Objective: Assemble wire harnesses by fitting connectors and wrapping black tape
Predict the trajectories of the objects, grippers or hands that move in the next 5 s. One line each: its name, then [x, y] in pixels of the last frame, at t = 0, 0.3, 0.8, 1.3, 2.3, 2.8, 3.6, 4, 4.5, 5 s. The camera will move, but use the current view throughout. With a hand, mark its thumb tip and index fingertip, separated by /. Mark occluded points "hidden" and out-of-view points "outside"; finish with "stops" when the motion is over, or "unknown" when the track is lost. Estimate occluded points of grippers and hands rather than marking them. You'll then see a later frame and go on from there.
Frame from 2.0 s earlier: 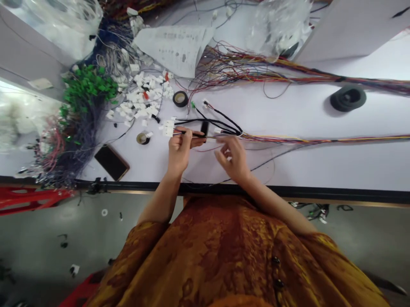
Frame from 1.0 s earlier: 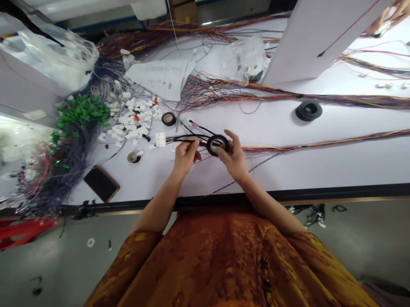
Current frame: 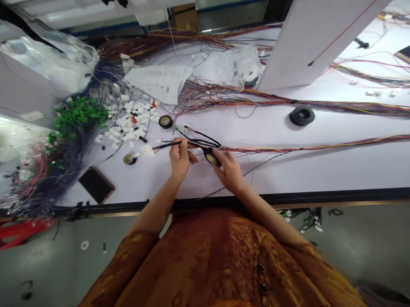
black tape roll: [212, 157] [213, 138] [212, 149] [226, 150] [247, 141] [256, 137] stops
multicolored wire harness with taped branches: [249, 150] [255, 150] [247, 147] [268, 158] [258, 154] [250, 154] [258, 156] [243, 162] [237, 160] [230, 153]
left hand: [185, 137]/[188, 143] [198, 147]/[199, 151] [210, 136]/[211, 140] [217, 153]/[215, 153] [212, 155]/[210, 155] [210, 147]/[208, 147] [182, 180]/[184, 167] [164, 173]/[171, 167] [131, 143]/[129, 140] [92, 129]/[98, 127]
right hand: [213, 159]/[213, 148] [217, 141]/[219, 133] [220, 160]/[221, 152] [224, 149]/[226, 138] [215, 156]/[216, 153] [214, 154]/[213, 155] [248, 169]/[239, 167] [198, 174]/[200, 177] [174, 174]/[178, 177] [176, 172]/[177, 175]

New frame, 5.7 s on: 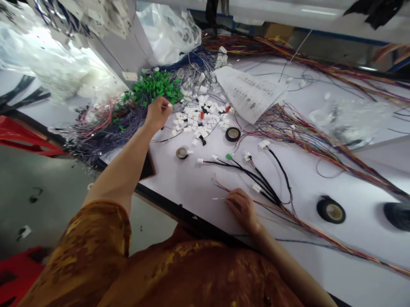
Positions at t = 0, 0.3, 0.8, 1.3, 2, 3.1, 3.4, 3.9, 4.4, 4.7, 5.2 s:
multicolored wire harness with taped branches: [311, 229] [323, 241] [333, 249] [316, 236] [335, 257] [314, 248] [305, 252] [308, 254] [307, 255] [309, 255] [311, 250]
small white plastic connector: hidden hidden hidden hidden [200, 209] [203, 203] [203, 201] [205, 203] [207, 207] [208, 211] [212, 213]
left hand: [173, 110]/[173, 107] [209, 130]/[212, 125] [229, 131]/[228, 129] unknown
right hand: [226, 200]/[226, 203] [226, 200]/[225, 203] [223, 199]/[224, 201] [226, 195]/[225, 196] [285, 234]/[280, 227] [223, 182]/[223, 186] [214, 206]/[215, 209] [215, 209]/[217, 214] [215, 214]/[217, 221] stops

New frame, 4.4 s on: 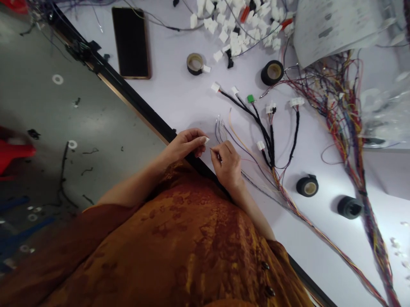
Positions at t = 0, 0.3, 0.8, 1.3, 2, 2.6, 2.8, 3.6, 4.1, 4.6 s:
multicolored wire harness with taped branches: [292, 206] [292, 206] [294, 203] [296, 205] [295, 210] [308, 227] [308, 227] [294, 219] [291, 217] [291, 212]
small white plastic connector: [206, 141] [207, 144] [210, 148] [207, 141] [209, 150] [208, 148] [209, 147] [207, 135] [208, 139] [211, 146]
left hand: [209, 138]/[206, 141] [211, 145]/[208, 146] [212, 148]/[210, 147] [208, 139]/[207, 139] [211, 150]/[211, 149] [211, 148]/[210, 147] [211, 147]/[210, 146] [208, 134]/[210, 132] [210, 138]/[211, 137] [213, 146]/[213, 145]
right hand: [213, 150]/[212, 157] [211, 152]/[210, 158] [212, 153]/[210, 158] [237, 122]/[235, 127] [232, 123]/[227, 127] [247, 108]/[251, 115] [250, 108]/[251, 116] [214, 142]/[215, 146] [213, 146]/[215, 149] [213, 150]/[212, 155]

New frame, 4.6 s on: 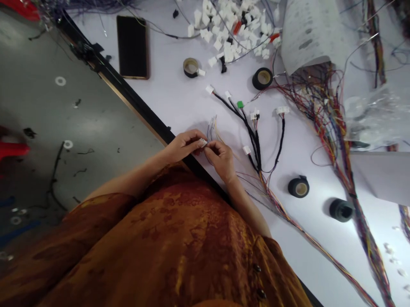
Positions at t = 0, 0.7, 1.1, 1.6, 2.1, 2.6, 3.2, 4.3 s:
left hand: [205, 143]/[205, 142] [202, 139]/[203, 138] [204, 136]/[204, 136] [206, 133]/[207, 136] [205, 132]/[207, 135] [207, 134]/[207, 137] [209, 138]/[207, 138] [210, 138]/[208, 142]
right hand: [205, 147]/[205, 152] [220, 128]/[219, 129] [229, 120]/[231, 124] [214, 136]/[215, 143] [209, 144]/[212, 150] [210, 145]/[212, 151] [211, 145]/[211, 152] [211, 143]/[207, 148]

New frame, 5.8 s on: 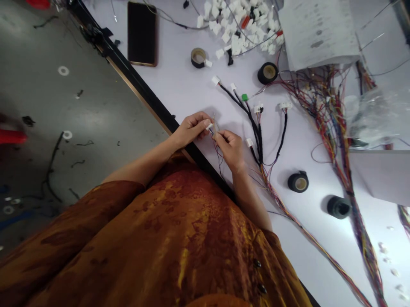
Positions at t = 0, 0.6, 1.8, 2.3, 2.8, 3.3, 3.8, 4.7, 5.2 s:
multicolored wire harness with taped branches: [279, 202] [278, 201] [278, 197] [278, 197] [278, 195] stops
left hand: [213, 120]/[213, 125] [214, 127]/[213, 128] [211, 127]/[211, 129] [212, 129]/[213, 131] [212, 128]/[212, 130] [213, 128]/[212, 131] [209, 122]/[208, 126] [210, 118]/[211, 124] [212, 119]/[212, 124]
right hand: [215, 132]/[214, 141] [213, 134]/[212, 140] [213, 136]/[211, 141] [212, 137]/[211, 142] [213, 135]/[212, 140] [213, 135]/[212, 141] [217, 125]/[219, 125] [219, 130]/[218, 134] [218, 130]/[217, 136]

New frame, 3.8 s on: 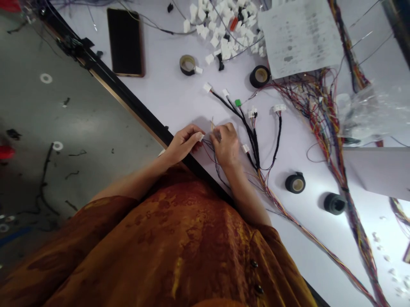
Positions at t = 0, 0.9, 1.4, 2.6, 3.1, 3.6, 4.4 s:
right hand: [212, 133]/[214, 133] [214, 140]/[213, 144] [213, 141]/[212, 147] [210, 142]/[210, 146] [215, 133]/[215, 139] [215, 130]/[215, 133] [213, 139]/[213, 146]

